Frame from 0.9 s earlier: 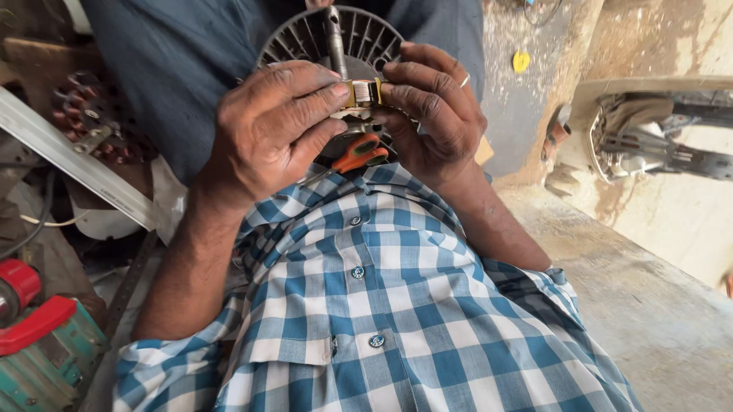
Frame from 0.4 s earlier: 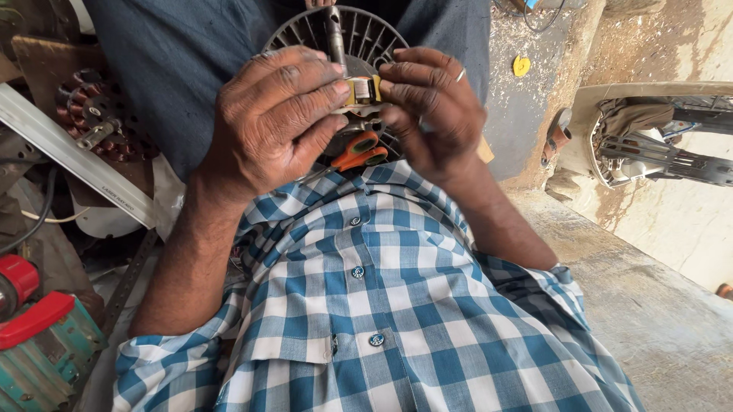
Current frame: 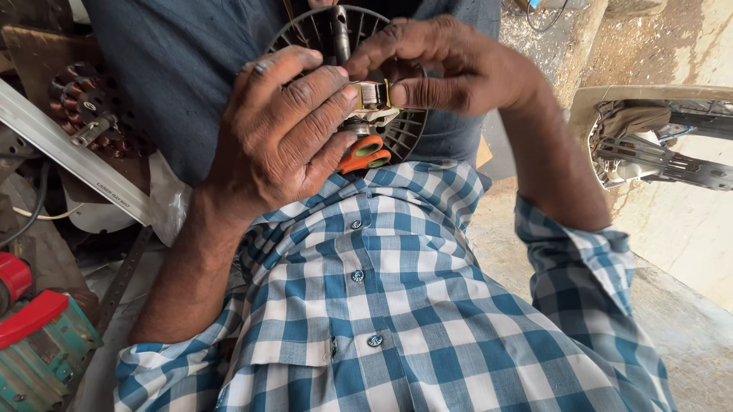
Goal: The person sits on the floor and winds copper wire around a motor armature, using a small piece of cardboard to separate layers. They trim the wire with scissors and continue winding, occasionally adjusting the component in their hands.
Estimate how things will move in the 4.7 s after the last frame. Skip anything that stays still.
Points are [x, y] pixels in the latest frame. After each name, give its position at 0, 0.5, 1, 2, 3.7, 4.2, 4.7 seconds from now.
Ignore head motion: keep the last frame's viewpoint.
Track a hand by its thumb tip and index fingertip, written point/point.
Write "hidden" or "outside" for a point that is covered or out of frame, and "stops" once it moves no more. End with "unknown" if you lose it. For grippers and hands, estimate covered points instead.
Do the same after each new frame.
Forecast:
left hand: [358, 134]/[358, 90] [347, 135]/[328, 85] [387, 20]/[366, 19] [351, 28]/[348, 20] outside outside outside
right hand: [390, 105]/[358, 79] [394, 109]/[355, 89] [361, 8]/outside [402, 37]/[400, 29] outside unknown

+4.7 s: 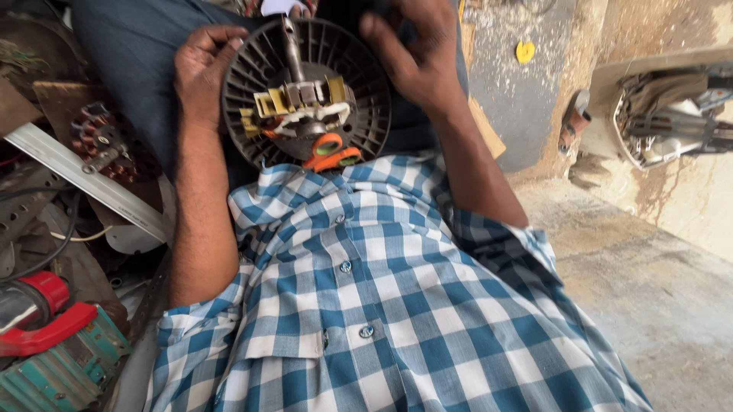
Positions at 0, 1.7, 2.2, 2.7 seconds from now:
left hand: [251, 17]/[253, 8] [386, 107]/[394, 107] [344, 113]/[343, 94] unknown

